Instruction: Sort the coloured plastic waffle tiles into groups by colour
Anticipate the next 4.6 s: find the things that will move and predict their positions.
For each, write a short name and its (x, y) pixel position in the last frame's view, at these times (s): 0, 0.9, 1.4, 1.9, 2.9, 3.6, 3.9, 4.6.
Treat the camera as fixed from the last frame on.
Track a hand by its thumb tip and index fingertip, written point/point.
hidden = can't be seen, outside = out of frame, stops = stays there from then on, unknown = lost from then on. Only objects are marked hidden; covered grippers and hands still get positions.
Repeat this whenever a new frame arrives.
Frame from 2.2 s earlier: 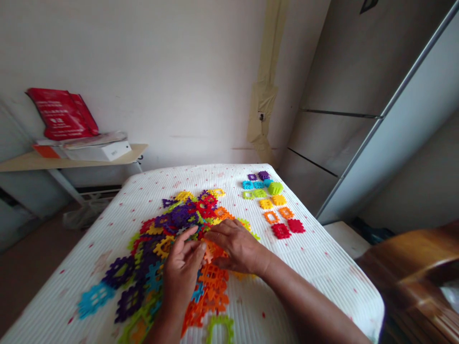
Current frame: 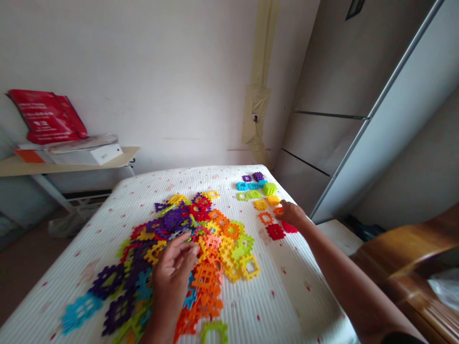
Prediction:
orange waffle tile: (218, 219) (218, 218) (216, 216) (198, 241) (205, 247) (285, 207) (282, 211) (282, 211)
left hand: (196, 247)/(189, 234) (196, 246)/(190, 235) (196, 246)/(191, 235) (193, 246)/(195, 256) (202, 250)/(200, 259) (201, 249)/(201, 247) stops
right hand: (278, 215)/(281, 205) (223, 223)/(223, 214) (225, 214)/(222, 211) (209, 246)/(205, 248) (207, 257)/(201, 237) (286, 213)/(276, 203) stops

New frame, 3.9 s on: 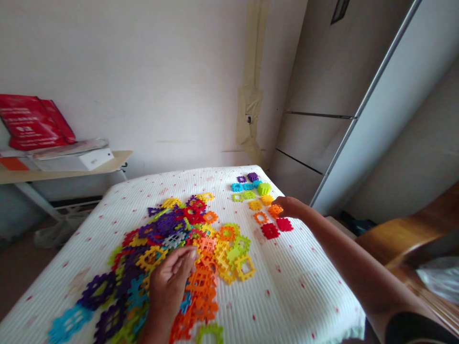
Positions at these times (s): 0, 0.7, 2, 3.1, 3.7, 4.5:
left hand: (194, 253)/(193, 250) (194, 253)/(193, 250) (192, 253)/(193, 251) (193, 252)/(194, 251) (138, 266)/(141, 259) (87, 288)/(84, 283)
right hand: (280, 215)/(270, 206) (280, 216)/(270, 205) (269, 215)/(276, 205) (270, 213)/(277, 205) (233, 295)/(227, 253) (210, 244)/(207, 225)

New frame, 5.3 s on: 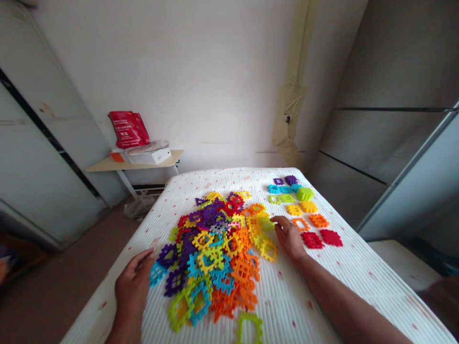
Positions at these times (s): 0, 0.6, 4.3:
right hand: (278, 225)/(269, 222) (274, 221)/(269, 216) (319, 206)/(316, 196)

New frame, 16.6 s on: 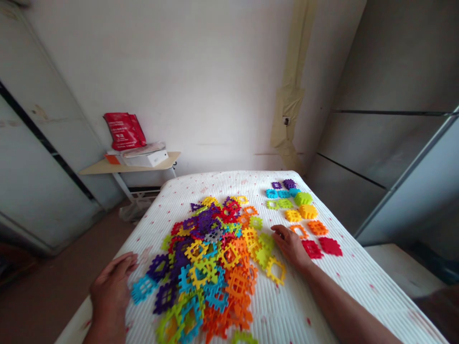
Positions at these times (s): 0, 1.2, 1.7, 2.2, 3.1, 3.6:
right hand: (275, 234)/(270, 230) (276, 236)/(270, 232) (276, 235)/(270, 234) (264, 215)/(260, 214) (259, 228)/(254, 226) (257, 227)/(254, 227)

